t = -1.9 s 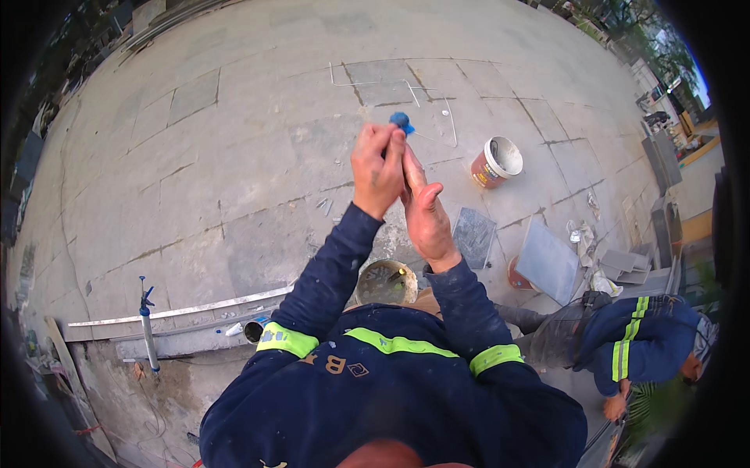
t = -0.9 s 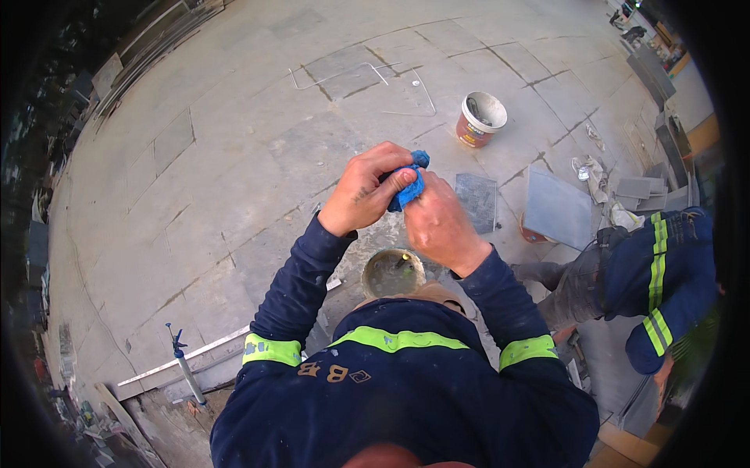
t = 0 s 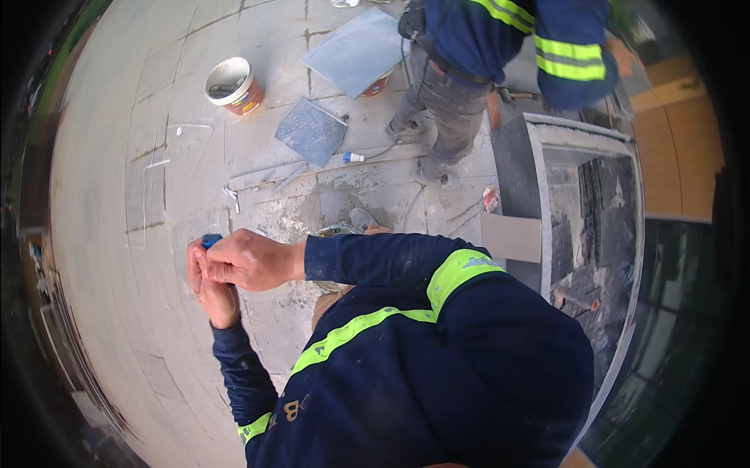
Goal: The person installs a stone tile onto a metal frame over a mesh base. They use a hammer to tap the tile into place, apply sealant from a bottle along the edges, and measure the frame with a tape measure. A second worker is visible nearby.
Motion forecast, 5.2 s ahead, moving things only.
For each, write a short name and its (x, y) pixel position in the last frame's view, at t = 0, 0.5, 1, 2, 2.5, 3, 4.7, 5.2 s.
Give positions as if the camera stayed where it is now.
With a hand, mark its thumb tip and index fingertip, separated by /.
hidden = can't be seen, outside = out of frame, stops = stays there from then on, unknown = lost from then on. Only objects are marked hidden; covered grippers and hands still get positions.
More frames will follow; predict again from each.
blue sponge: (211, 242) (238, 224) hidden hidden (400, 243) (339, 248) stops
left hand: (196, 247)/(213, 244) (213, 266)/(208, 250) (259, 249)/(269, 242) (262, 287)/(264, 278) (274, 344)/(269, 343) (268, 347)/(268, 348) (56, 367)/(44, 366) unknown
right hand: (212, 277)/(226, 272) (218, 239)/(200, 247) (264, 250)/(265, 253) (299, 254)/(297, 246) (385, 259)/(390, 251) (366, 258)/(373, 249) (383, 308)/(384, 308) (334, 356)/(334, 356)

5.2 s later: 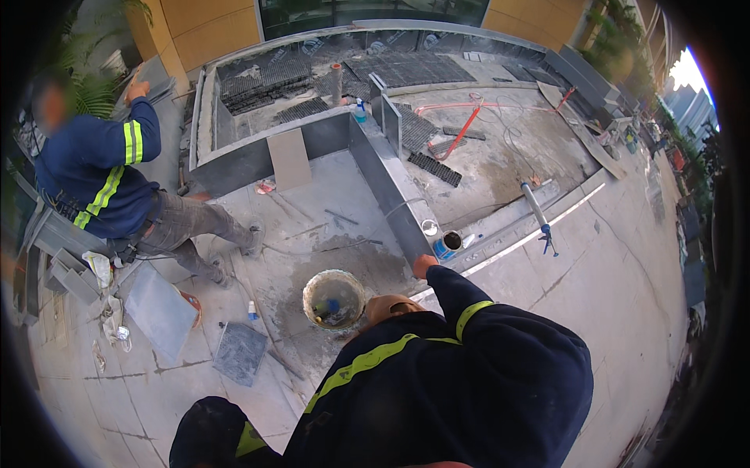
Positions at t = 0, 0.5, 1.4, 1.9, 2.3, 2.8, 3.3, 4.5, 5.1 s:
right hand: (415, 269)/(417, 270) (402, 297)/(404, 296) (466, 416)/(463, 414) (504, 443)/(502, 442) (526, 416)/(524, 412) (580, 372)/(579, 367) (587, 344)/(584, 343) (606, 222)/(607, 225) (587, 195)/(589, 195)

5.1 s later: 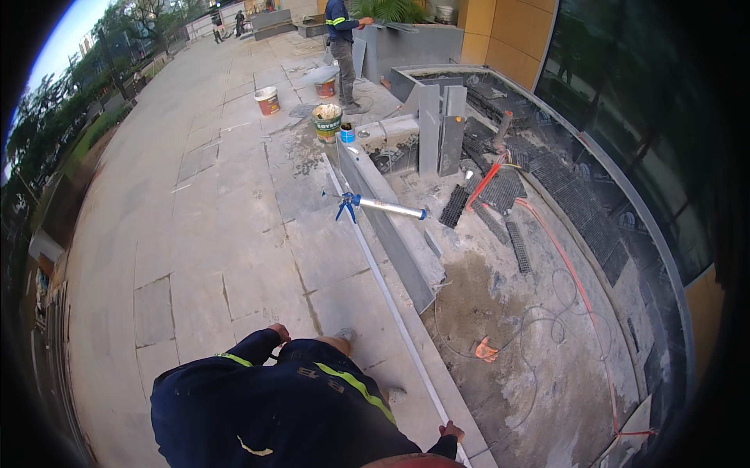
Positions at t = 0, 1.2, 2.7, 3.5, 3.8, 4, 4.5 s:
left hand: (293, 339)/(287, 340) (230, 287)/(231, 289) (228, 161)/(228, 163) (243, 137)/(243, 138) (251, 135)/(255, 135) (283, 129)/(286, 128) (282, 147)/(286, 148)
right hand: (444, 427)/(444, 433) (372, 245)/(374, 251) (321, 169)/(322, 172) (323, 127)/(324, 131) (272, 181)/(275, 182) (244, 199)/(244, 201) (228, 232)/(230, 235)

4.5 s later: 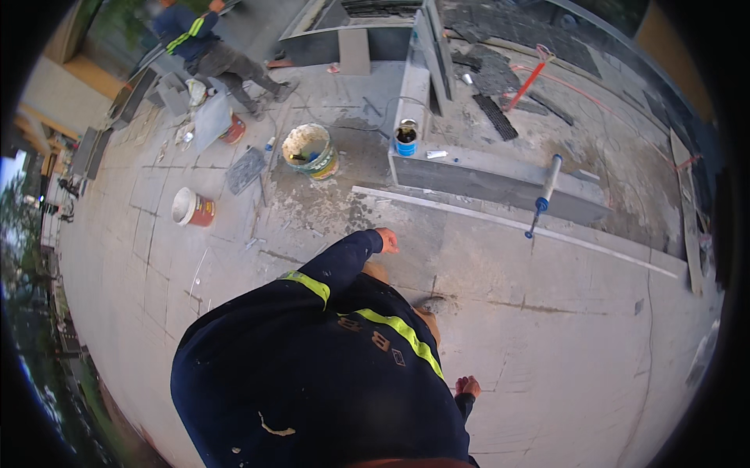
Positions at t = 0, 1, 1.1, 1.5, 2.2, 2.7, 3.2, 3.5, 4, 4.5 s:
left hand: (397, 251)/(393, 244) (338, 250)/(335, 252) (317, 250)/(313, 251) (338, 367)/(340, 374) (225, 339)/(228, 341) (239, 308)/(244, 315) (198, 262)/(200, 270) (191, 244)/(192, 251) (200, 248)/(203, 256) (208, 288)/(216, 291)
right hand: (472, 376)/(471, 374) (496, 291)/(497, 294) (493, 286)/(492, 288) (447, 225)/(447, 224) (206, 190)/(207, 187) (202, 198)/(204, 198) (202, 219)/(204, 219) (213, 224)/(216, 223) (201, 221)/(203, 215) (186, 215)/(194, 209)

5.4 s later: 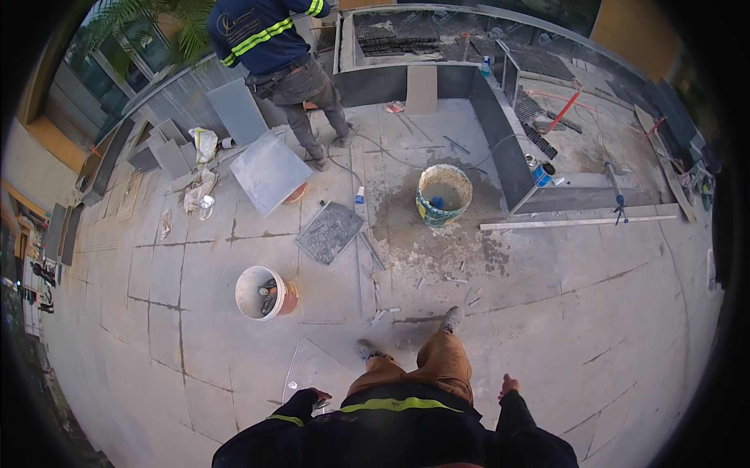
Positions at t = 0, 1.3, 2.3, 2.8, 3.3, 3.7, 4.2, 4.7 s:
orange and black tape measure: hidden hidden hidden (675, 207) (661, 197) (628, 171) (607, 133) (580, 83)
left hand: (333, 399)/(322, 400) (592, 259)/(589, 260) (673, 248)/(671, 247) (677, 209)/(673, 207) (662, 196)/(661, 197) (627, 168)/(626, 170) (604, 130)/(603, 128) (575, 79)/(575, 79)
right hand: (504, 374)/(501, 382) (599, 350)/(594, 353) (674, 242)/(671, 243) (686, 201)/(683, 203) (696, 176)/(692, 177) (656, 173)/(653, 179) (620, 121)/(619, 126) (562, 73)/(563, 76)

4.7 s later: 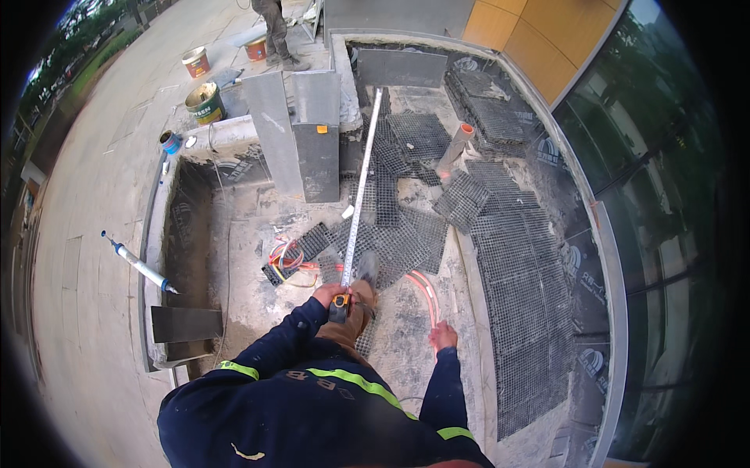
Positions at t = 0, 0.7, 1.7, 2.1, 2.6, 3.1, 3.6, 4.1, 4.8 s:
orange and black tape measure: (340, 307) (415, 139) (377, 76) (358, 79) stops
left hand: (344, 287)/(349, 291) (425, 124)/(428, 132) (371, 69)/(374, 73) (353, 73)/(356, 77) stops
right hand: (441, 320)/(437, 325) (455, 110)/(452, 117) (470, 90)/(467, 97) (458, 65)/(457, 72) (446, 59)/(445, 66) (448, 54)/(449, 61) (441, 48)/(442, 54) stops

